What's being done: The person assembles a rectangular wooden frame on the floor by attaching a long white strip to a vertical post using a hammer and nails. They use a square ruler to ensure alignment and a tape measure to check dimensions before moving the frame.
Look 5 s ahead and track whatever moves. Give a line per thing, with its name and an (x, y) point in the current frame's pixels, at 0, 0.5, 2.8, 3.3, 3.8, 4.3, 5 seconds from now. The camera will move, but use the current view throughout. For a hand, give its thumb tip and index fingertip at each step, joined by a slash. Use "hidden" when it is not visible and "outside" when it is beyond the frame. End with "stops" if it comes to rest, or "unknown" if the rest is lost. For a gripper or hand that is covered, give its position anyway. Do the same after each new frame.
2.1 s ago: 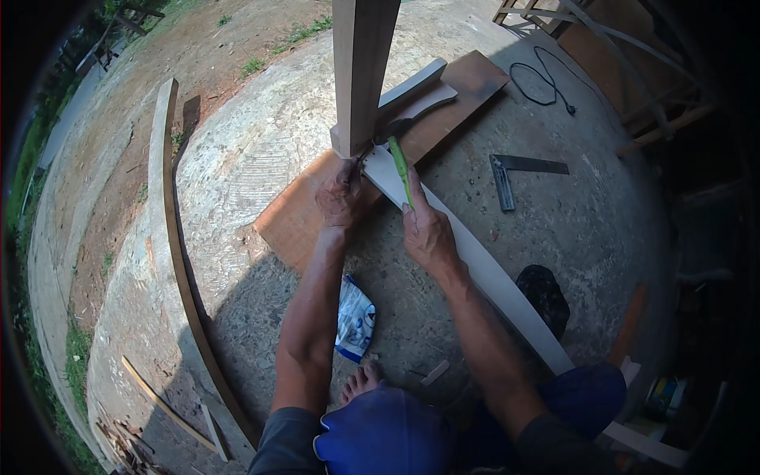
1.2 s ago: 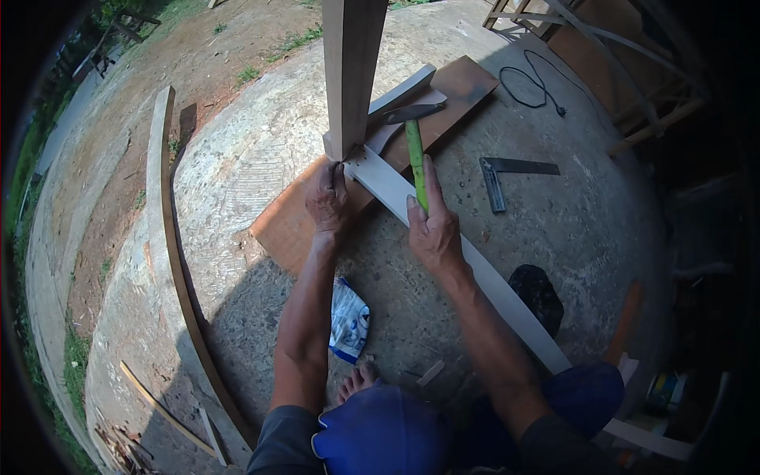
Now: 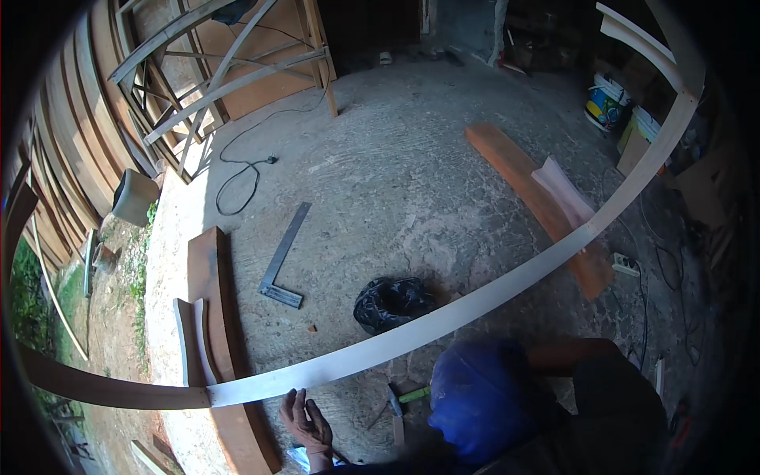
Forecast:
rectangular wooden frame with legs: (422, 331) (397, 338) (428, 372) (445, 361) (438, 353) (392, 345) (348, 286)
left hand: (310, 402)/(303, 390) (157, 336)/(145, 313) unknown
right hand: (477, 364)/(458, 355) (457, 357)/(440, 347) (442, 378)/(407, 357) (435, 381)/(396, 376) (429, 373)/(390, 366) (428, 337)/(374, 338) (384, 274)/(337, 288)

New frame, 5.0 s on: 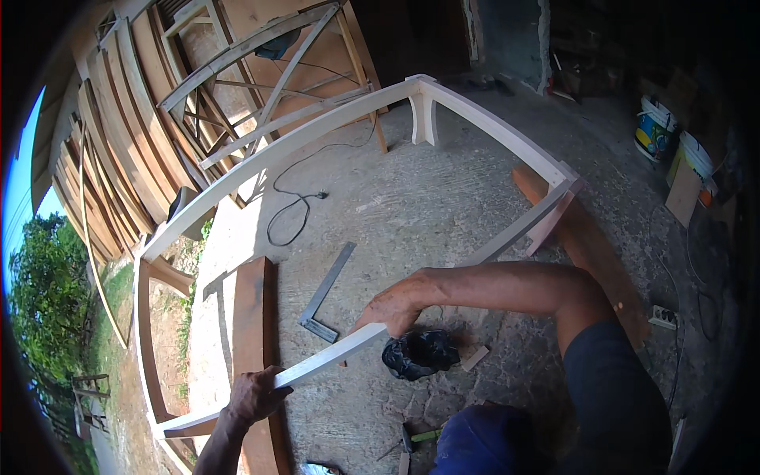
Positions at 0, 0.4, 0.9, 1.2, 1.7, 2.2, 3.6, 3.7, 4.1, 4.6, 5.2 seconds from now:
rectangular wooden frame with legs: (368, 335) (347, 325) (318, 338) (325, 340) (331, 381) (343, 400) (424, 376) (424, 381) (434, 383) (445, 357) (485, 336)
left hand: (291, 392)/(279, 379) (284, 377)/(275, 363) (294, 356)/(271, 353) (290, 365)/(268, 365) (293, 401)/(264, 398) (327, 413)/(295, 407) (301, 420)/(276, 409) (289, 423)/(272, 413) (279, 429)/(281, 415) (373, 402)/(360, 384) (432, 375)/(415, 358)
right hand: (397, 330)/(354, 339) (386, 322)/(349, 320) (408, 284)/(410, 247) (412, 294)/(416, 260) (428, 346)/(432, 305) (483, 355)/(489, 316) (473, 372)/(489, 345) (479, 376)/(493, 348) (471, 344)/(477, 320) (465, 317)/(471, 291) (600, 309)/(624, 267)

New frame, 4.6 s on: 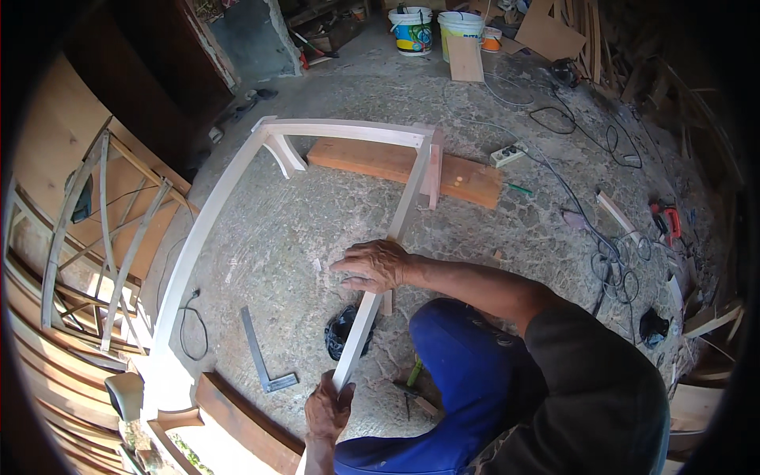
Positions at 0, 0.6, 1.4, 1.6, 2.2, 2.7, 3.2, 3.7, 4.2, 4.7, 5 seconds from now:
rectangular wooden frame with legs: (366, 318) (380, 284) (384, 275) (390, 268) (387, 269) (387, 287) (353, 366) (363, 358) (356, 365) (358, 368) (354, 375)
left hand: (356, 384)/(339, 382) (373, 336)/(353, 336) (372, 341)/(352, 341) (377, 338)/(357, 338) (370, 342)/(353, 342) (381, 336)/(364, 335) (374, 353)/(353, 346) (361, 387)/(339, 392) (284, 439)/(285, 442) (285, 439)/(290, 443) (286, 437)/(292, 443)
right hand: (352, 285)/(342, 267) (451, 197)/(444, 157) (452, 199)/(444, 179) (455, 166)/(450, 146) (447, 158)/(434, 146) (452, 151)/(440, 137) (412, 222)/(393, 216) (366, 311)/(359, 298) (380, 247)/(373, 237) (382, 251)/(378, 248) (382, 248)/(377, 247)

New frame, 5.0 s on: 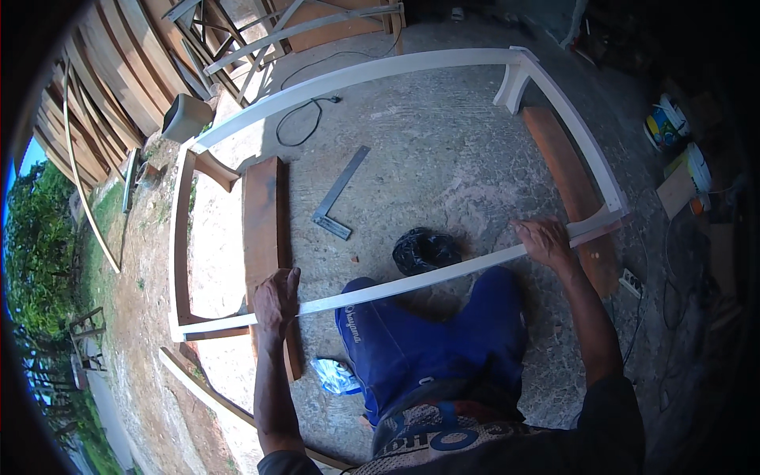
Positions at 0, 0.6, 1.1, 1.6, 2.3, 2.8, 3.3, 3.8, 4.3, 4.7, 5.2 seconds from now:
rectangular wooden frame with legs: (406, 284) (403, 286) (409, 283) (406, 283) (393, 288) (356, 296) (347, 298) (364, 292) (484, 266) (512, 254) (515, 236)
left hand: (297, 270)/(291, 277) (304, 271)/(298, 278) (309, 273)/(301, 280) (305, 272)/(299, 280) (309, 275)/(304, 284) (248, 300)/(227, 297) (203, 326)/(188, 330) (188, 318)/(180, 322) (272, 294)/(258, 271) (366, 293)/(358, 276) (400, 275)/(393, 259)
right hand: (523, 229)/(517, 222) (525, 229)/(520, 224) (523, 234)/(520, 235) (521, 236)/(514, 233) (524, 232)/(517, 229) (524, 227)/(518, 225) (528, 224)/(521, 219) (525, 231)/(520, 227) (512, 237)/(508, 229) (524, 251)/(545, 229) (527, 348)/(550, 338)

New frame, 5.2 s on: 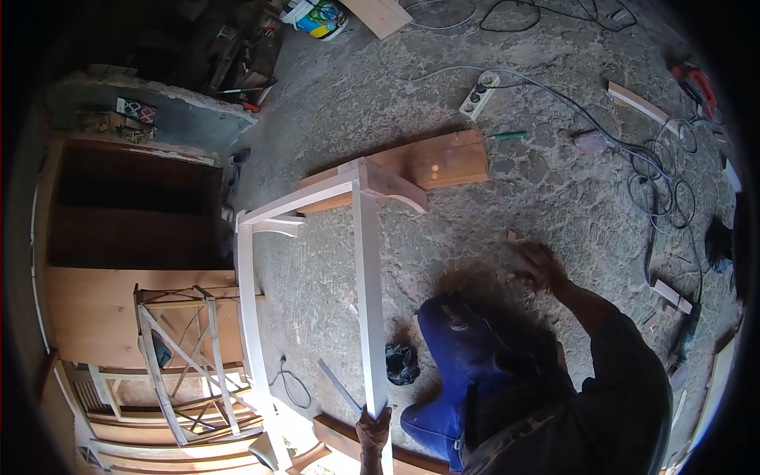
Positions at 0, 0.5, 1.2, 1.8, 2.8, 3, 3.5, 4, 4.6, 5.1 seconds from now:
rectangular wooden frame with legs: (372, 321) (369, 325) (376, 324) (377, 357) (350, 436) stops
left hand: (389, 410)/(379, 407) (388, 399)/(379, 398) (393, 406)/(384, 409) (395, 397)/(383, 401) (439, 447)/(444, 437) (421, 454)/(424, 439) (532, 451)/(527, 436) (585, 247)/(576, 252) (675, 245)/(667, 257) (714, 190)/(704, 198)
right hand: (521, 276)/(516, 247) (523, 277)/(518, 253) (530, 276)/(524, 255) (509, 323)/(516, 313) outside/(599, 473) outside unknown

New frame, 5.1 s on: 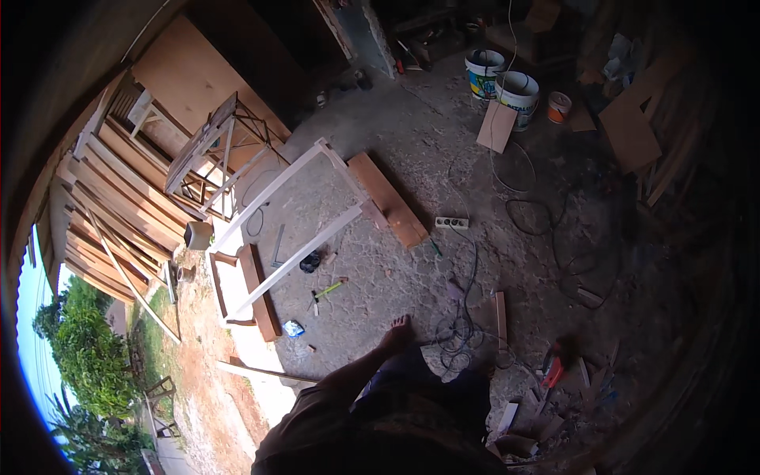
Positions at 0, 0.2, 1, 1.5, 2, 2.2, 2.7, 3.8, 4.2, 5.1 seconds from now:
green tape measure with yellow blade: (519, 430) (514, 410) (282, 265) (301, 235) (371, 271) (306, 259) (283, 258) (352, 347) (336, 355) (350, 385)
left hand: (413, 335)/(410, 332) (448, 330)/(451, 322) (336, 281)/(345, 278) (305, 253)/(311, 254) (269, 246)/(269, 258) (306, 313)/(306, 311) (304, 332)/(310, 324) (342, 276)/(349, 272) (342, 273)/(348, 269) (333, 307)/(338, 301)
right hand: (563, 408)/(557, 414) (541, 384)/(529, 391) (326, 300)/(331, 264) (356, 275)/(354, 255) (410, 302)/(411, 294) (342, 284)/(346, 278) (297, 283)/(305, 280) (368, 343)/(371, 352) (354, 344)/(359, 349) (365, 381)/(362, 385)

